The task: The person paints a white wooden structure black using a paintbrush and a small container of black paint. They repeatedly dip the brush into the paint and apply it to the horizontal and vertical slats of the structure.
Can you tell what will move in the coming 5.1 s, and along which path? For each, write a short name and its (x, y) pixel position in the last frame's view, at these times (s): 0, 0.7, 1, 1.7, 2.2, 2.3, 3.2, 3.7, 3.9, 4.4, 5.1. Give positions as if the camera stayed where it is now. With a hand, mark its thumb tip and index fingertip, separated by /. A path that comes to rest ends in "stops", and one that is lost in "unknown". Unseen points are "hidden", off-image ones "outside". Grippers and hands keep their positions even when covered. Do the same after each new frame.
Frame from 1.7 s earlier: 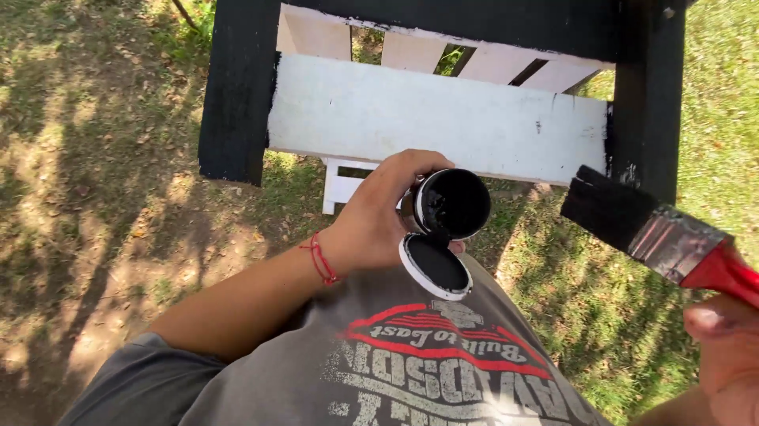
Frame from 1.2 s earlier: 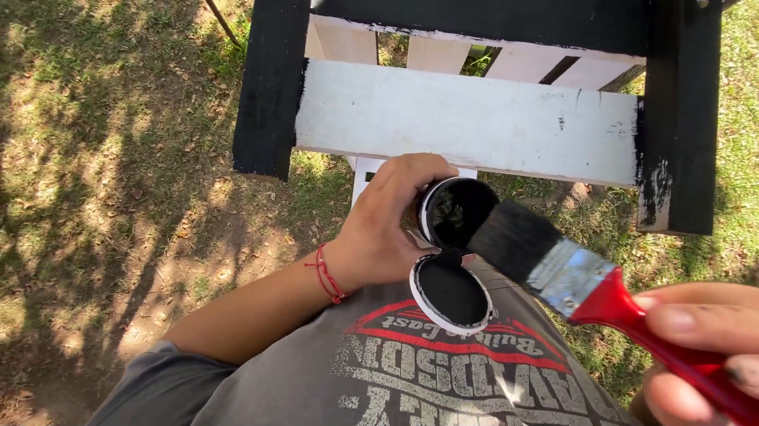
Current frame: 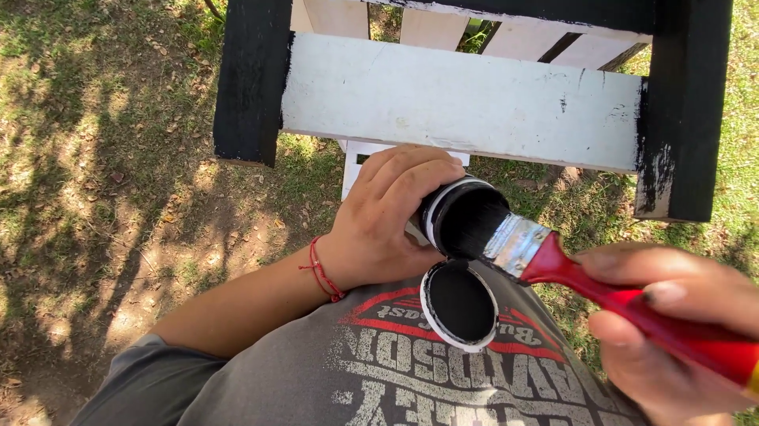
small black paint jar with flip lid: (460, 219) (438, 110) (436, 87) (437, 101) (432, 101) (431, 101) (426, 101) stops
red-handled paintbrush: (581, 279) outside outside (677, 124) (681, 142) (686, 143) (673, 141) (676, 110) (669, 134) (636, 132) (617, 138)
left hand: (470, 225)/(459, 170) (459, 144)/(434, 79) (460, 126)/(431, 57) (450, 125)/(422, 82) (438, 122)/(421, 77) (440, 121)/(418, 77) (439, 118)/(415, 75) (435, 113)/(419, 71) (439, 119)/(413, 77) (444, 118)/(414, 75) (440, 124)/(416, 78)
right hand: (607, 326)/(660, 292) outside outside (650, 139)/(664, 132) (649, 152)/(683, 147) (651, 156)/(687, 151) (645, 149)/(691, 140) (659, 130)/(682, 108) (650, 152)/(674, 133) (611, 143)/(647, 127) (603, 157)/(641, 138)

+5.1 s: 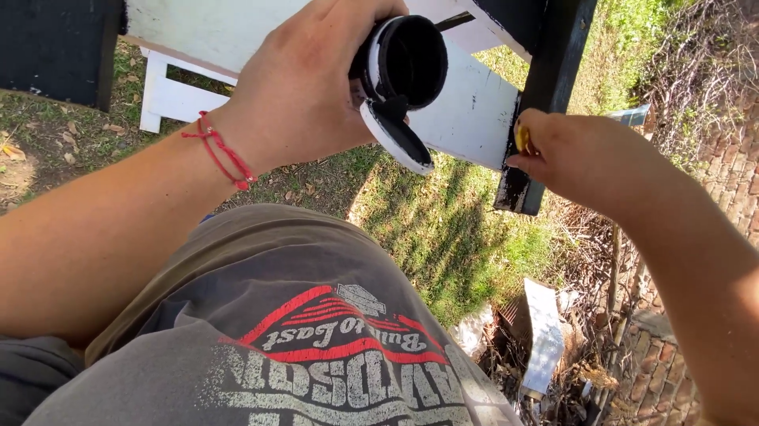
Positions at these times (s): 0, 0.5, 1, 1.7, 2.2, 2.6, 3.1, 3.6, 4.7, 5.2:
small black paint jar with flip lid: (400, 66) (400, 68) (399, 62) (396, 76) (424, 186) (450, 218) (460, 224) (439, 167) hidden hidden
red-handled paintbrush: (522, 147) (529, 105) (549, 123) (650, 157) (603, 224) (548, 300) (557, 292) (633, 237) (561, 176) (558, 172)
left hand: (406, 101)/(402, 35) (402, 103)/(401, 37) (404, 106)/(399, 34) (404, 118)/(400, 42) (422, 211)/(441, 140) (443, 221)/(473, 166) (452, 225)/(482, 176) (439, 201)/(450, 128) unknown
right hand: (512, 162)/(535, 151) (514, 114)/(539, 101) (536, 131)/(545, 124) (655, 150)/(638, 140) unknown

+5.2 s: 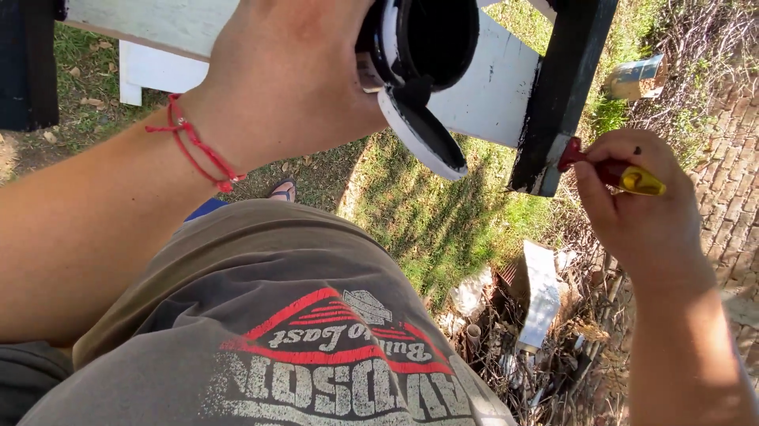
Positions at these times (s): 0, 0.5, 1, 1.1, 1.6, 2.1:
red-handled paintbrush: (589, 163) (572, 157) (560, 121) (551, 138) (552, 137) (587, 117)
right hand: (576, 168)/(587, 162) (560, 160)/(570, 155) (540, 126)/(555, 120) (534, 142)/(547, 138) (534, 139)/(549, 136) (566, 120)/(583, 128)

